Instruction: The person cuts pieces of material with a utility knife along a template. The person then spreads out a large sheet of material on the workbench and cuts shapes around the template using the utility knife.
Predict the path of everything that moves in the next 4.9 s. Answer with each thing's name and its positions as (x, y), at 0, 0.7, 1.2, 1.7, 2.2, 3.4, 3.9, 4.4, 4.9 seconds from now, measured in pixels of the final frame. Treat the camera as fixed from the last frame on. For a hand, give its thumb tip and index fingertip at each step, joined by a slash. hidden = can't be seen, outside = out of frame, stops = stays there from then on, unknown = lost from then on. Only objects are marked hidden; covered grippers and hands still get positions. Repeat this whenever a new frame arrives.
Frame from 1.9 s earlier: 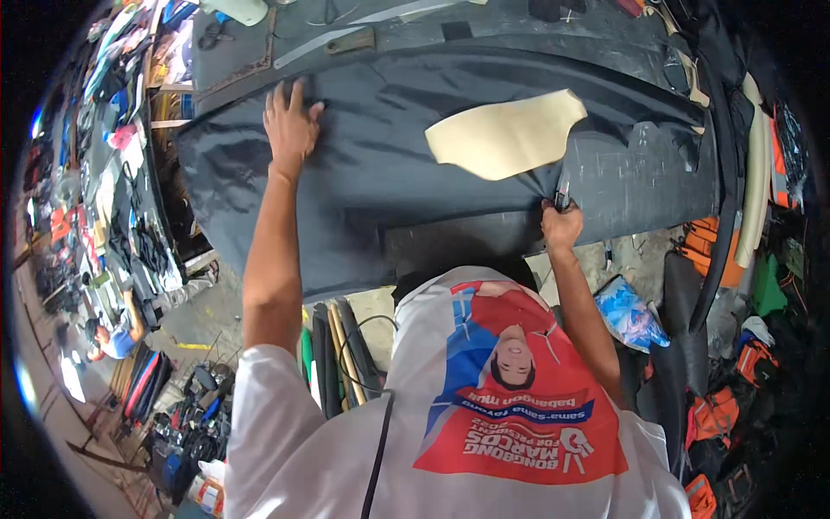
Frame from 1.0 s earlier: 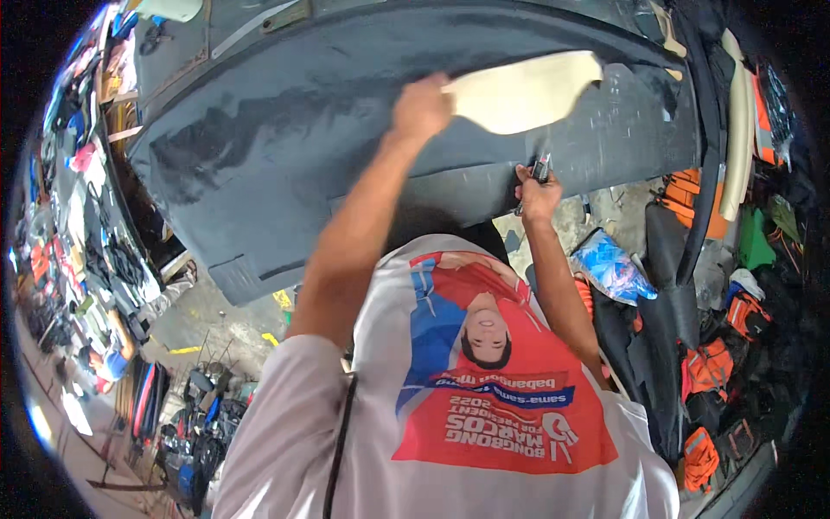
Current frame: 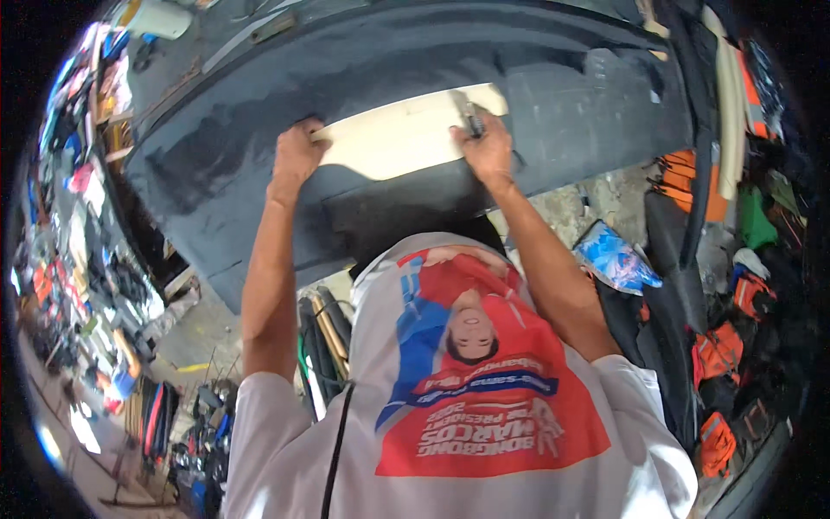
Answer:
utility knife: (469, 118) (466, 115) (462, 116) (463, 118) (495, 112) (486, 71) (310, 115) (334, 106) (414, 84)
left hand: (323, 141)/(321, 130) (318, 136)/(313, 126) (315, 138)/(307, 131) (330, 139)/(324, 121) (381, 150)/(332, 127) (392, 136)/(330, 129) stops
right hand: (456, 128)/(475, 106) (450, 126)/(469, 99) (444, 126)/(466, 96) (443, 127)/(466, 97) (486, 124)/(509, 97) (475, 87)/(486, 75) (318, 117)/(325, 105) (344, 107)/(348, 98) (427, 85)/(430, 76)

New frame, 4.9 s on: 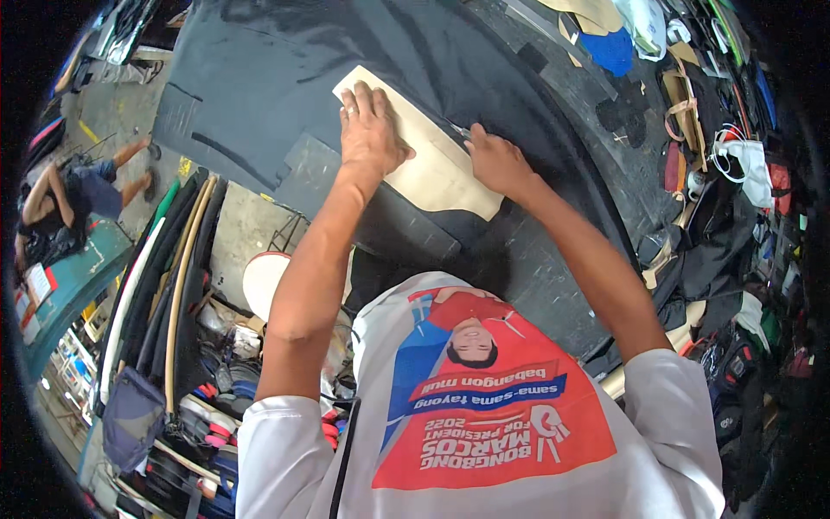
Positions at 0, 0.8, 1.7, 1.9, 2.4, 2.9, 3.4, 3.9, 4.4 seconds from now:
utility knife: (464, 134) (559, 261) (339, 98) (349, 74) (354, 75) (311, 120) (346, 171) (477, 257) (510, 237)
large black fabric sheet: (318, 71) (318, 71) (318, 71) (318, 71) (318, 71) (318, 71) (318, 71) (318, 71) (312, 46)
small black fabric piece: hidden hidden hidden hidden hidden hidden (456, 223) (456, 223) (356, 126)
left hand: (408, 149)/(378, 89) (403, 141)/(377, 86) (392, 112)/(392, 94) (387, 115)/(390, 97) (384, 113)/(390, 95) (387, 112)/(392, 97) (386, 128)/(390, 96) (359, 148)/(375, 105) (291, 186)/(285, 139)
right hand: (471, 145)/(480, 141) (556, 269)/(561, 267) (322, 113)/(342, 109) (346, 71)/(363, 76) (338, 78)/(355, 84) (284, 132)/(301, 127) (328, 182)/(335, 171) (463, 243)/(475, 262) (487, 231)/(491, 239)

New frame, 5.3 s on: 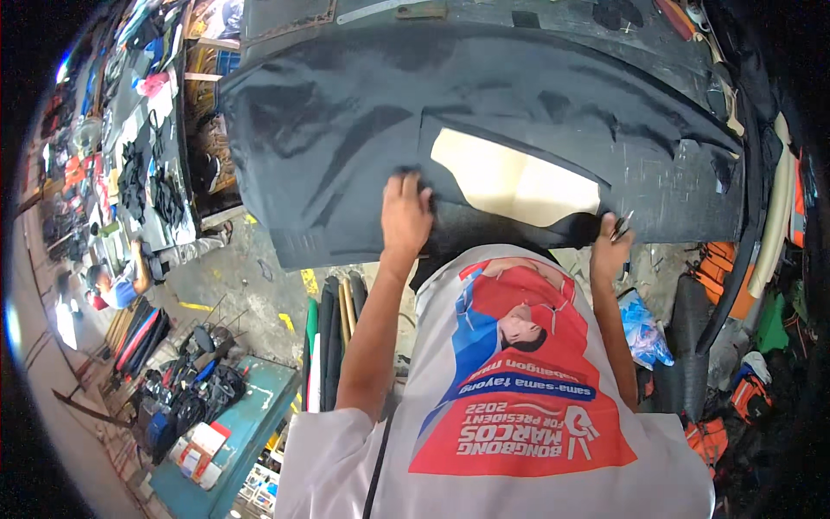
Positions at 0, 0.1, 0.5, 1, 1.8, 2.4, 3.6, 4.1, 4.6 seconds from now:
beige template: (516, 180) (504, 167) stops
utility knife: (621, 227) (617, 198) (450, 98) (445, 101) (462, 102) (557, 142) (603, 181) (613, 185) (611, 184)
left hand: (428, 193)/(416, 179) (436, 169)/(416, 157) (430, 165)/(410, 157) (432, 166)/(411, 158) (431, 170)/(410, 159) (429, 186)/(409, 165) (426, 191)/(409, 155) stops
right hand: (605, 216)/(612, 223) (604, 188)/(614, 193) (461, 104)/(472, 100) (457, 106)/(466, 101) (487, 108)/(479, 99) (550, 129)/(547, 136) (605, 177)/(593, 177) (620, 176)/(604, 176) (615, 179)/(602, 175)

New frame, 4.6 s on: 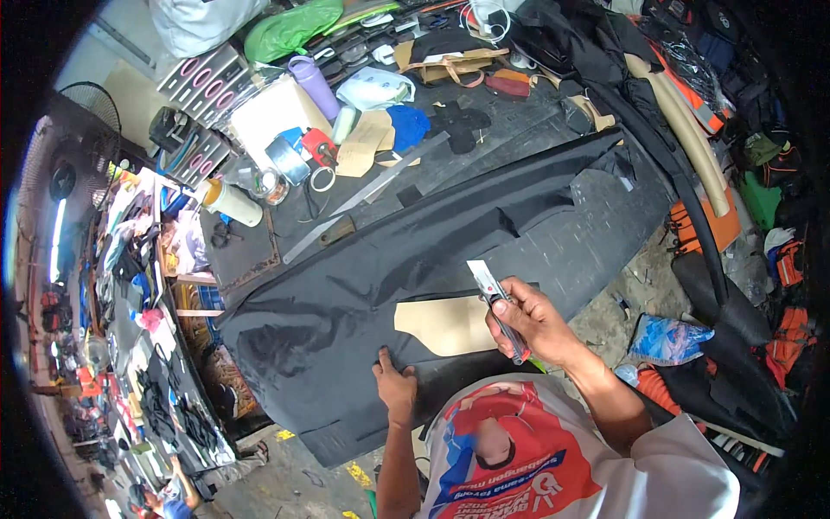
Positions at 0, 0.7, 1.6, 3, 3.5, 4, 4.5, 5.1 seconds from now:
beige template: (450, 324) (467, 321) (464, 338) (555, 228) (520, 238) (345, 360) (354, 295) (422, 296)
utility knife: (498, 308) (551, 291) (541, 311) (642, 195) (610, 192) (365, 316) (422, 256) (485, 245)
large black fabric sheet: (361, 301) (361, 301) (403, 277) (361, 306) (365, 313) (309, 299) stops
small black fabric piece: (410, 348) (411, 351) (415, 358) (538, 188) (516, 189) (380, 359) (307, 333) (362, 334)
left hand: (410, 370)/(382, 349) (408, 371)/(381, 348) (402, 235)/(382, 220) (439, 374)/(431, 356) (436, 372)/(432, 362) (399, 344)/(434, 328) (302, 345)/(332, 328) (340, 321)/(324, 322)
right hand: (497, 304)/(490, 306) (536, 299)/(554, 299) (536, 323)/(545, 316) (623, 209)/(632, 210) (595, 207)/(598, 197) (369, 338)/(370, 322) (401, 268)/(412, 262) (474, 261)/(481, 256)

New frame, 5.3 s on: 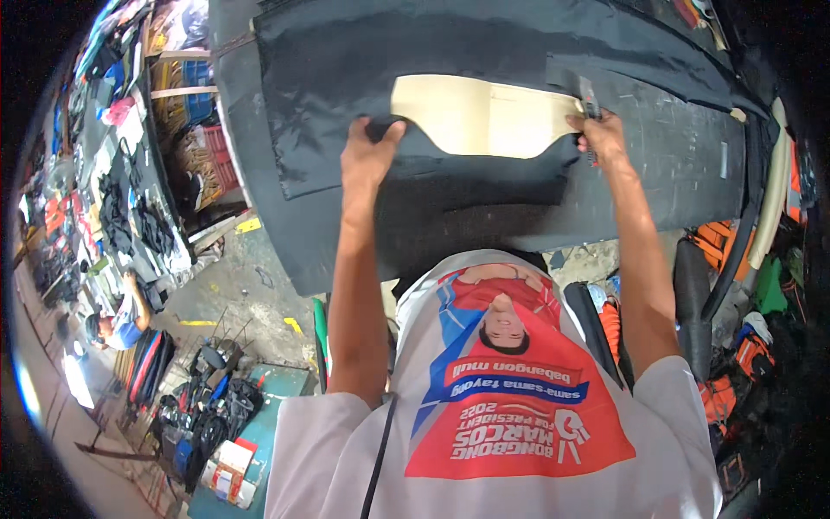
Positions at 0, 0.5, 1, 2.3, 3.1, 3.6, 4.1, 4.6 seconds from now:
beige template: (486, 117) (443, 103) (450, 117) (600, 90) stops
utility knife: (591, 106) (552, 95) (556, 109) (563, 135) (548, 133) stops
small black fabric piece: (402, 134) (360, 119) (366, 138) (447, 122) (434, 124) stops
left hand: (399, 126)/(362, 121) (348, 131)/(336, 118) (359, 136)/(343, 127) (368, 141)/(354, 140) (351, 155)/(340, 144) (338, 155)/(322, 135) (333, 152)/(324, 136) (340, 152)/(326, 131)
right hand: (569, 117)/(577, 116) (532, 103)/(541, 105) (535, 115)/(546, 117) (549, 139)/(562, 147) (535, 146)/(562, 135) (535, 147)/(555, 139) (535, 147)/(555, 128) (534, 148)/(552, 133)

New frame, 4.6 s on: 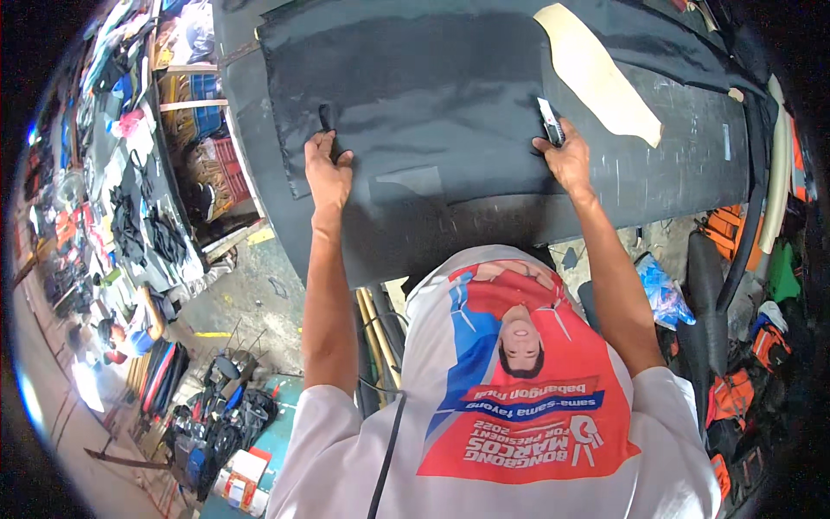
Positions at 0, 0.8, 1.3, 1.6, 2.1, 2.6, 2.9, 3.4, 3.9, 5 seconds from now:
beige template: (597, 78) (597, 78) (597, 79) (595, 79) (528, 71) (482, 102) (455, 107) (399, 132) (433, 118) (430, 113)
utility knife: (550, 122) (551, 122) (661, 144) (655, 134) (583, 120) (519, 106) (473, 105) (437, 98) (529, 96) (538, 93)
left hand: (347, 152)/(332, 133) (380, 157)/(360, 137) (394, 152)/(358, 138) (394, 152)/(357, 138) (397, 150)/(361, 138) (400, 151)/(365, 139) (400, 151)/(365, 139) (386, 168)/(366, 150) (380, 168)/(366, 148) (403, 156)/(387, 136)
right hand: (537, 140)/(553, 124) (535, 141)/(553, 127) (640, 129)/(648, 149) (635, 120)/(641, 132) (559, 122)/(568, 124) (526, 118)/(528, 102) (491, 119)/(485, 101) (448, 110)/(447, 98) (510, 110)/(521, 107) (524, 103)/(543, 105)

